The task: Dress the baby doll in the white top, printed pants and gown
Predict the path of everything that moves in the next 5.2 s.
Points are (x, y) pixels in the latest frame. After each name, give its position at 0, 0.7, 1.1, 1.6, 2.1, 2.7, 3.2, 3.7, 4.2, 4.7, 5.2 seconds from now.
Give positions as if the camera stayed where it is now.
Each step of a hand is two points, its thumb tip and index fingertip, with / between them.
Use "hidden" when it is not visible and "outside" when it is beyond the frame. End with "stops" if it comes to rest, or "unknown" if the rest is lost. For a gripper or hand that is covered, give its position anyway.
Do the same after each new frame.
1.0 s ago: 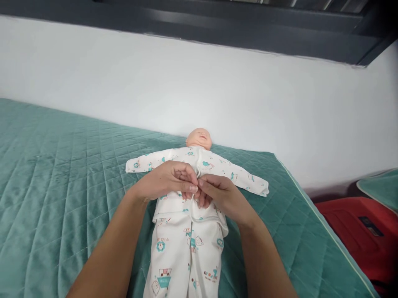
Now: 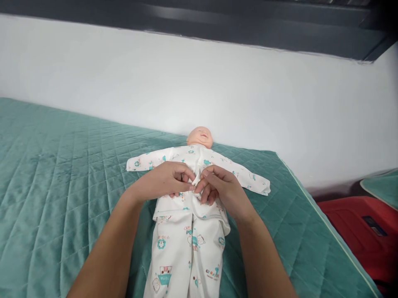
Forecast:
white printed baby top: (196, 174) (197, 173) (195, 174) (196, 174) (196, 174) (196, 174) (196, 174) (194, 172) (194, 180) (193, 188) (195, 185)
left hand: (192, 186)/(194, 185) (193, 183)/(191, 187) (195, 185)/(193, 184) (193, 185)/(191, 181) (192, 186)/(192, 186) (189, 187)/(192, 189) (191, 185)/(191, 188) (187, 185)/(190, 187) (187, 161)/(181, 164) (158, 208)/(162, 208) (159, 217)/(161, 213)
right hand: (204, 170)/(202, 178) (199, 177)/(201, 191) (203, 186)/(199, 196) (198, 189)/(197, 194) (198, 190)/(197, 192) (195, 188)/(197, 193) (198, 189)/(197, 192) (192, 189)/(197, 187) (220, 165)/(225, 167) (212, 254)/(214, 218) (228, 231)/(222, 216)

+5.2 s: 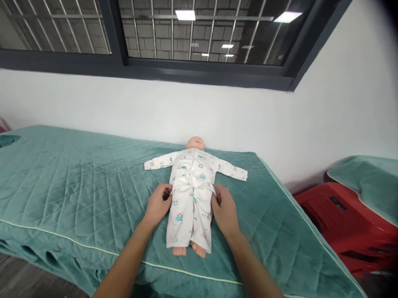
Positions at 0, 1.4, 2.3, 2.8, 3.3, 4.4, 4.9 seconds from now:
left hand: (172, 194)/(172, 192) (166, 197)/(170, 198) (145, 166)/(146, 157) (144, 182)/(146, 170) (169, 250)/(170, 240) (188, 245)/(194, 236) (181, 259)/(191, 249)
right hand: (215, 194)/(211, 188) (194, 185)/(189, 183) (238, 180)/(244, 175) (239, 180)/(245, 174) (189, 253)/(184, 240) (207, 251)/(205, 247) (210, 268)/(206, 269)

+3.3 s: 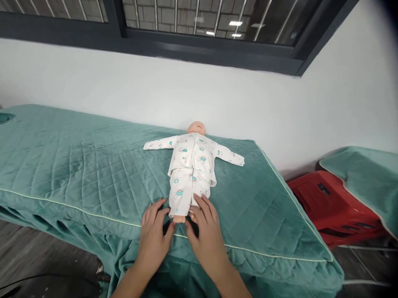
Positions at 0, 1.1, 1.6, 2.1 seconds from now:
printed baby pants: (188, 190) (191, 190) (191, 196) (191, 198)
left hand: (171, 219)/(172, 212) (188, 215)/(194, 209) (182, 226)/(191, 218) (180, 144)/(185, 148)
right hand: (189, 222)/(185, 211) (205, 221)/(203, 217) (207, 233)/(203, 234) (220, 155)/(218, 154)

